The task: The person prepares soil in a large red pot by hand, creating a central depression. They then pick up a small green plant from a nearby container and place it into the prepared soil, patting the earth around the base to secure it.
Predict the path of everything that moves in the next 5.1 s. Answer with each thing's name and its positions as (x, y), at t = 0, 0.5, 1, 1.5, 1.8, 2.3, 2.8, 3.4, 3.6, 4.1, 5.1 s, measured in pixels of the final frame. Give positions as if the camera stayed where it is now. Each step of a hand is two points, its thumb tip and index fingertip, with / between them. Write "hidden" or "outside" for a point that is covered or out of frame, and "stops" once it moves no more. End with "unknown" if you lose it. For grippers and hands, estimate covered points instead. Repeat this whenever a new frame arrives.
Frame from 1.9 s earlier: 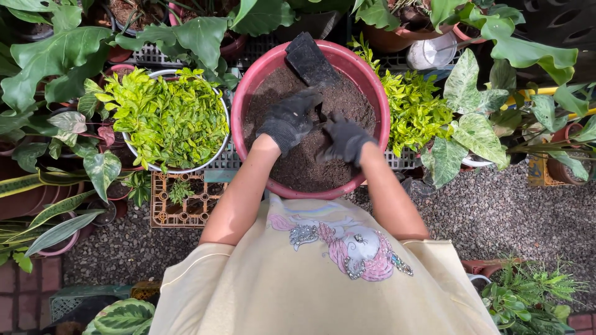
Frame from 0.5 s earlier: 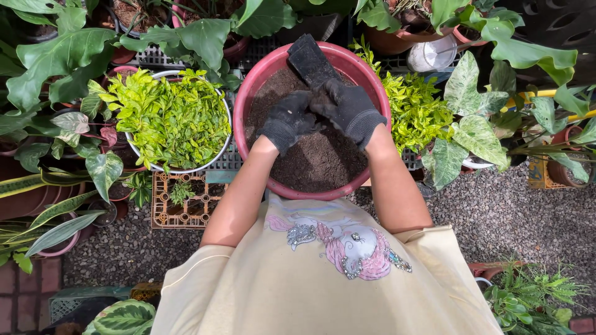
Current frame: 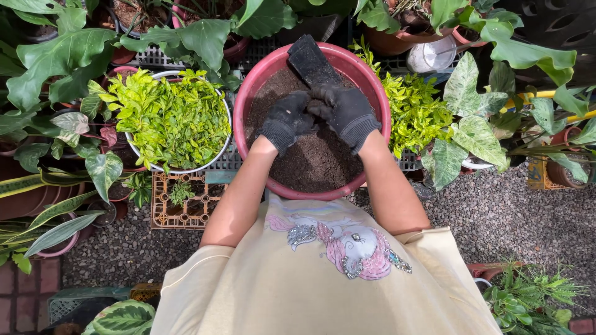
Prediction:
left hand: (318, 121)/(318, 101) (306, 116)/(305, 94) (312, 121)/(312, 99) (308, 115)/(310, 97) (305, 112)/(308, 96) (302, 117)/(302, 99) (303, 119)/(304, 100) (309, 124)/(310, 102) (306, 124)/(303, 97) (301, 119)/(297, 96) (305, 117)/(303, 90)
right hand: (314, 105)/(314, 91) (316, 158)/(319, 129) (337, 115)/(334, 95) (325, 134)/(316, 120) (319, 134)/(309, 124) (347, 120)/(347, 100) (325, 154)/(318, 131) (327, 110)/(322, 86) (332, 112)/(323, 101) (327, 121)/(325, 104) (328, 108)/(324, 87)

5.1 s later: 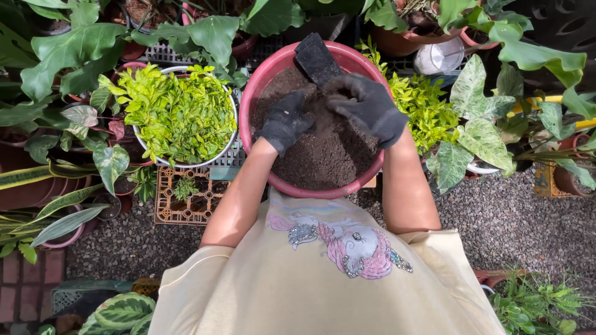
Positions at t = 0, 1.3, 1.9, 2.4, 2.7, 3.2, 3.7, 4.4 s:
small black nursery bag with soil: (316, 109) (312, 113) (336, 97) (337, 96) (342, 96) (324, 109) (340, 99) (344, 82)
left hand: (310, 118)/(309, 91) (309, 113)/(301, 111) (262, 87)/(280, 77) (275, 94)/(311, 93) (287, 96)/(322, 96) (308, 96)/(328, 99) (284, 95)/(315, 98) (304, 96)/(324, 91)
right hand: (333, 108)/(330, 88) (328, 129)/(326, 108) (314, 127)/(334, 82) (312, 126)/(342, 67) (321, 126)/(344, 84) (314, 140)/(336, 82) (309, 130)/(339, 72) (316, 106)/(361, 68)

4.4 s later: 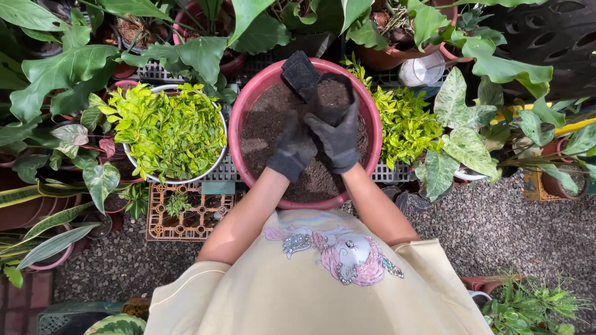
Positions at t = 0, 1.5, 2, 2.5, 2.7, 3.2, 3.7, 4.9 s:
small black nursery bag with soil: (332, 98) (313, 125) (318, 121) (324, 107) (309, 115) (285, 113) (288, 114) (309, 127)
left hand: (294, 111)/(314, 106) (289, 110)/(310, 112) (292, 112)/(308, 107) (290, 104)/(299, 100) (289, 115)/(294, 104) (268, 106)/(269, 100) (271, 108)/(270, 103) (298, 132)/(302, 120)
right hand: (305, 121)/(347, 85) (297, 148)/(323, 103) (295, 144)/(324, 99) (304, 133)/(330, 89) (300, 138)/(313, 93) (302, 143)/(313, 107) (302, 160)/(296, 147) (331, 129)/(329, 111)

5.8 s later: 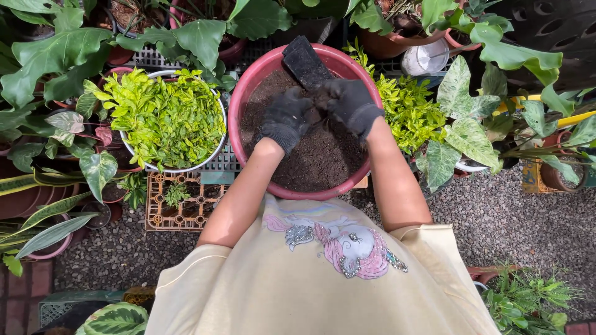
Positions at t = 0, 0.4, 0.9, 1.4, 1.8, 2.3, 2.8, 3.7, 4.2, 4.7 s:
left hand: (306, 113)/(311, 104) (300, 117)/(306, 106) (300, 108)/(302, 104) (290, 102)/(293, 92) (282, 104)/(282, 97) (305, 116)/(306, 97) (300, 111)/(302, 105) (300, 111)/(304, 101) (302, 105)/(293, 89) (289, 105)/(286, 105)
right hand: (323, 105)/(324, 92) (333, 150)/(327, 118) (337, 135)/(335, 126) (323, 107)/(316, 89) (326, 104)/(320, 87) (330, 148)/(322, 129) (321, 110)/(316, 95) (320, 124)/(323, 112) (323, 112)/(330, 106) (329, 123)/(329, 111)

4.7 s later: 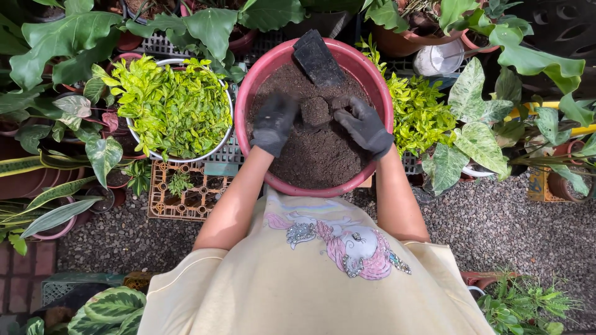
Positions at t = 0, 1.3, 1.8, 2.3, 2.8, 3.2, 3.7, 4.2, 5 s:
bunch of yellow-green cuttings: hidden hidden hidden hidden hidden (162, 91) (162, 91) (151, 100) (147, 101)
left hand: (295, 100)/(292, 99) (303, 102)/(300, 93) (200, 113)/(198, 104) (201, 118)/(193, 117) (201, 107)/(196, 109) (194, 114)/(180, 107) (215, 116)/(204, 112) (178, 125)/(171, 124) (176, 119)/(163, 116)
right hand: (335, 119)/(335, 107) (324, 119)/(328, 103) (238, 129)/(231, 113) (225, 124)/(217, 110) (211, 137)/(202, 109) (220, 109)/(218, 96) (214, 116)/(207, 90) (224, 98)/(222, 89) (234, 107)/(222, 90)

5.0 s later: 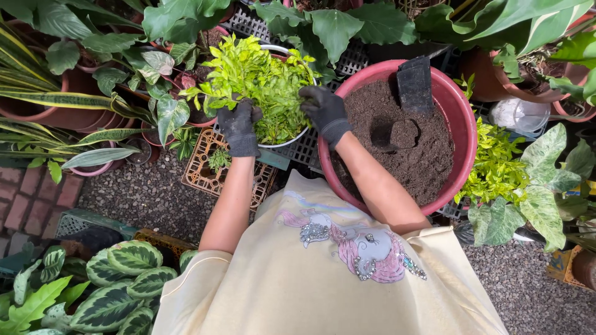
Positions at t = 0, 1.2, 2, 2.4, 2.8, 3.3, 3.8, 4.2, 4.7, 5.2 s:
green leafy sprig: hidden (320, 65) (373, 61) (334, 72) (355, 61) (313, 62) (378, 94) (399, 120) (425, 111) (393, 117)
bunch of yellow-green cuttings: (231, 76) (250, 78) (296, 72) (303, 72) (288, 68) (289, 76) (351, 88) (365, 98) (262, 84) (272, 91)
left hand: (247, 100)/(236, 94) (272, 104)/(266, 102) (307, 104)/(303, 95) (314, 100)/(314, 94) (299, 100)/(286, 81) (308, 108)/(297, 92) (365, 123)/(363, 104) (359, 125)/(357, 107) (282, 111)/(245, 92) (386, 152)/(389, 129)
right hand: (305, 107)/(301, 88) (350, 94)/(343, 86) (357, 113)/(353, 102) (336, 118)/(336, 106) (344, 112)/(343, 98) (320, 111)/(322, 96) (376, 141)/(382, 128) (406, 157)/(405, 147) (417, 157)/(419, 147) (401, 168)/(397, 154)

